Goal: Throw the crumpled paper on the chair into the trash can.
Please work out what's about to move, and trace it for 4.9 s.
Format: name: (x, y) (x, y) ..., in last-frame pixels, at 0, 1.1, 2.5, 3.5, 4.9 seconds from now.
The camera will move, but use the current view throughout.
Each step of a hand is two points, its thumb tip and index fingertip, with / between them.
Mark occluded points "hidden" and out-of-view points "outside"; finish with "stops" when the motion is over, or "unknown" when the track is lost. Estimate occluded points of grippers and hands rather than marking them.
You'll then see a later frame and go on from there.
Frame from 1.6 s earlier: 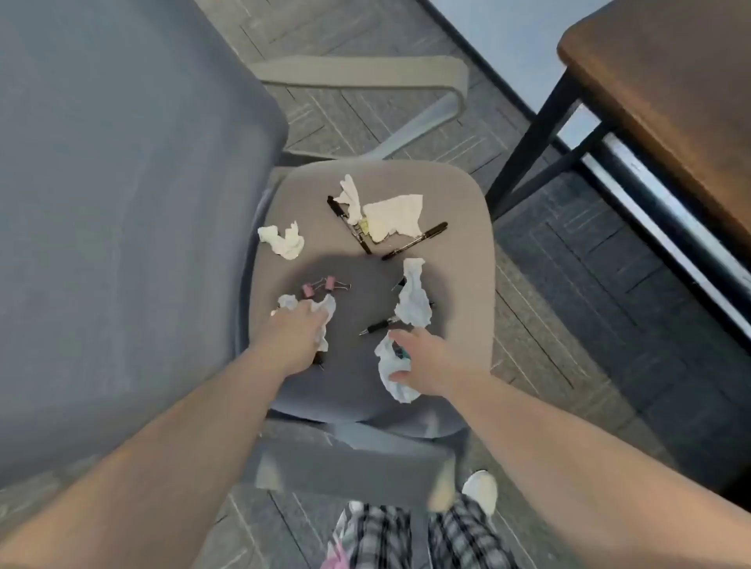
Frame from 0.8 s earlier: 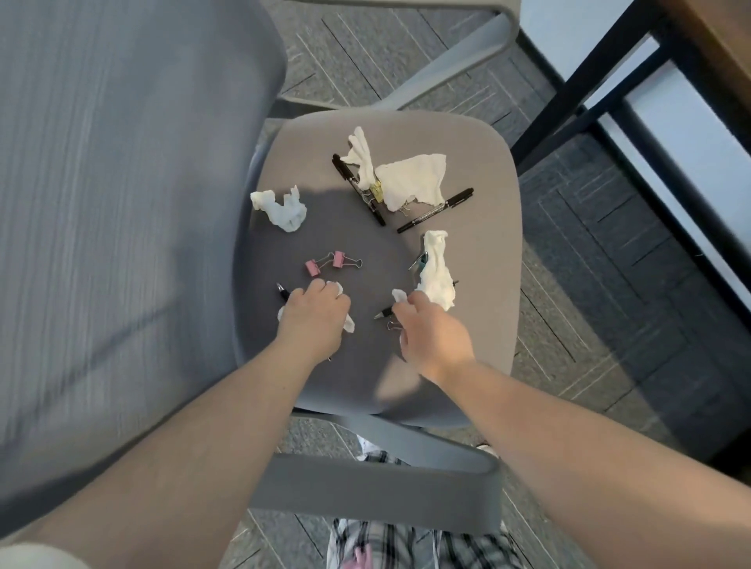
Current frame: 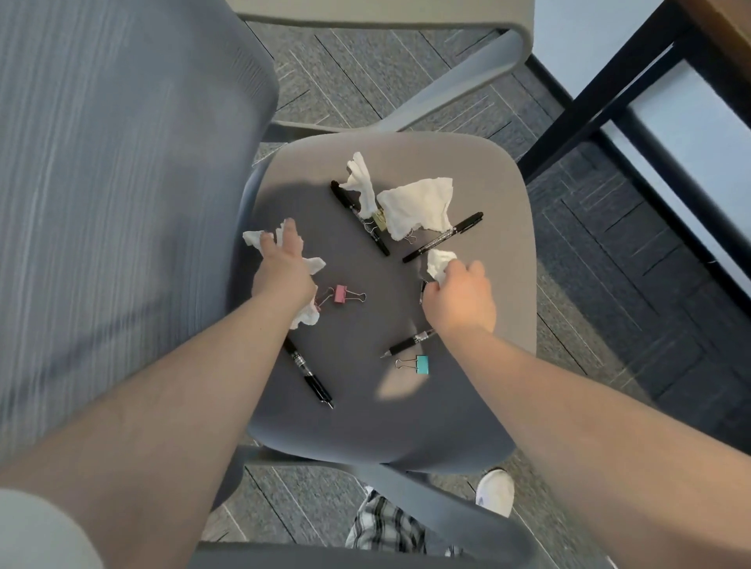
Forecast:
crumpled white tissue: (306, 310) (349, 259) outside outside hidden
crumpled white tissue: (360, 184) (358, 181) outside outside hidden
crumpled white tissue: (417, 206) (409, 207) outside outside hidden
left hand: (302, 285)/(287, 227) (371, 203)/(358, 196) outside outside outside
right hand: (443, 283)/(449, 278) (413, 224)/(421, 225) outside outside outside

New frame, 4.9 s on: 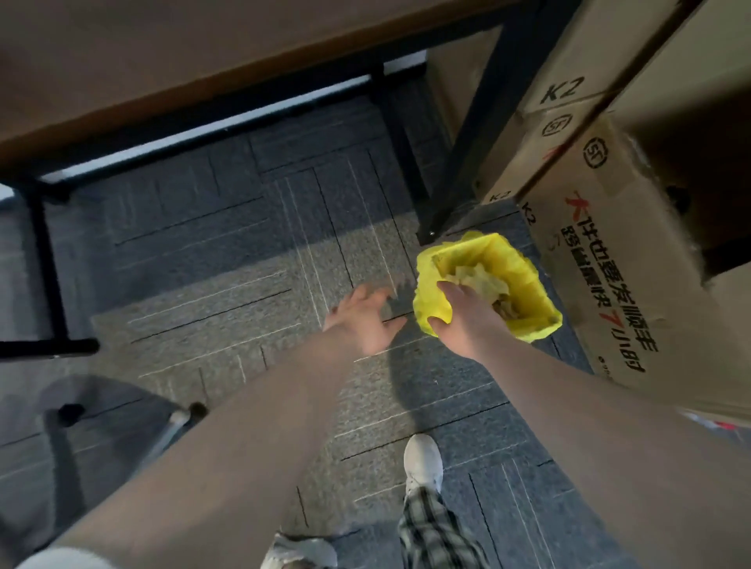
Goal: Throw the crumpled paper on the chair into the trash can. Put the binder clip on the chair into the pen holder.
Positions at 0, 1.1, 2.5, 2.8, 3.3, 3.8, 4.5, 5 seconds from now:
left hand: (406, 315)/(392, 281) outside outside outside outside outside outside outside
right hand: (429, 315)/(440, 278) outside outside outside outside outside outside outside

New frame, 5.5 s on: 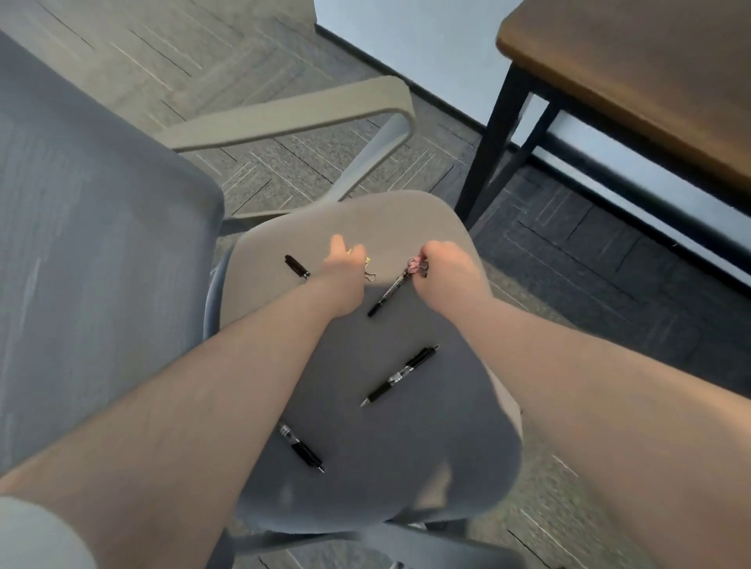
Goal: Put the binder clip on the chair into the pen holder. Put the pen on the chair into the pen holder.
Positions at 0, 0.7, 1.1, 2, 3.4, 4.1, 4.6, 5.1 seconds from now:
yellow binder clips: (367, 265) outside outside outside hidden hidden hidden hidden
coral pink binder clips: (415, 265) outside outside outside hidden hidden hidden hidden
black click pen: (297, 443) (297, 443) (297, 443) (297, 443) (297, 443) (297, 443) (297, 443) (332, 398)
black click pen: (400, 375) (400, 375) (400, 375) (400, 375) (400, 375) (400, 375) (400, 375) (385, 380)
left hand: (343, 277)/(360, 266) outside outside outside outside (399, 296)/(383, 273) (289, 442)/(305, 399) (304, 410)/(313, 387)
right hand: (420, 262)/(426, 258) outside outside outside outside (485, 287)/(459, 241) (406, 383)/(382, 359) (398, 368)/(388, 364)

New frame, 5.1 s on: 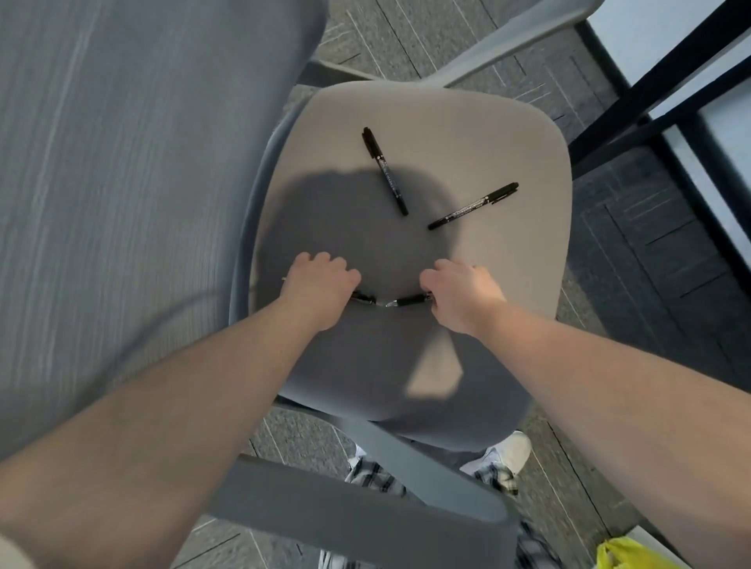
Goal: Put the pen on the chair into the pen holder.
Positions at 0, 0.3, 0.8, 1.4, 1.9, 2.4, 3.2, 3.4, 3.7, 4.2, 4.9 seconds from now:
black click pen: (357, 296) (383, 236) (396, 191) (441, 201) outside hidden hidden hidden outside outside outside
black click pen: (418, 299) (440, 242) (459, 213) (495, 219) outside hidden hidden hidden hidden outside outside
black marker pen: (385, 171) (385, 171) (387, 170) (449, 206) outside hidden hidden hidden hidden outside hidden
black marker pen: (473, 206) (473, 206) (472, 208) (486, 225) outside hidden outside outside outside outside hidden
left hand: (330, 294)/(344, 277) (358, 238)/(366, 222) (368, 207)/(398, 160) (407, 203)/(420, 193) (731, 140)/(737, 144) unknown
right hand: (440, 292)/(429, 285) (456, 246)/(452, 233) (476, 223)/(469, 201) (511, 230)/(510, 218) outside unknown

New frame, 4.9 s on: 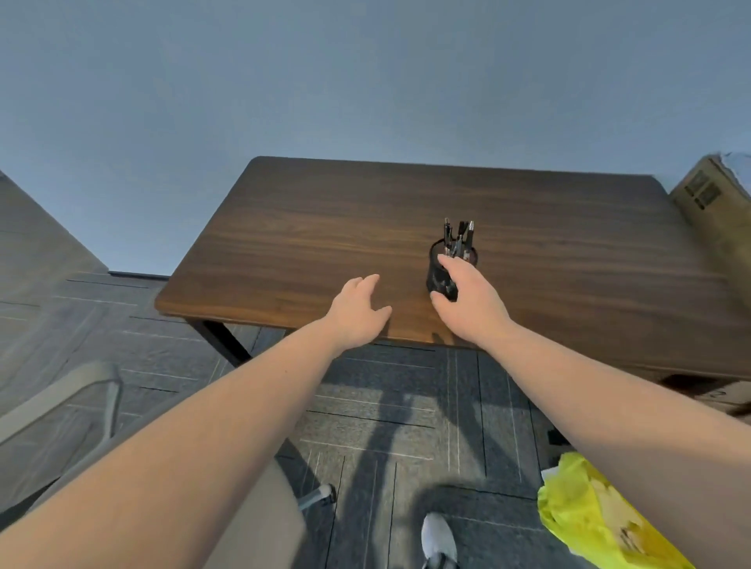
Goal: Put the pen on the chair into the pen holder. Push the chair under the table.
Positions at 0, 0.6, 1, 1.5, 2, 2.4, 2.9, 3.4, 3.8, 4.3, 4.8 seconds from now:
gray office chair: (223, 510) (223, 510) (223, 510) (223, 510) outside outside outside outside (315, 545) (371, 501) (392, 475)
left hand: (390, 304)/(375, 272) (239, 477)/(228, 408) outside unknown
right hand: (431, 289)/(439, 251) (301, 468)/(321, 392) outside/(121, 557) unknown

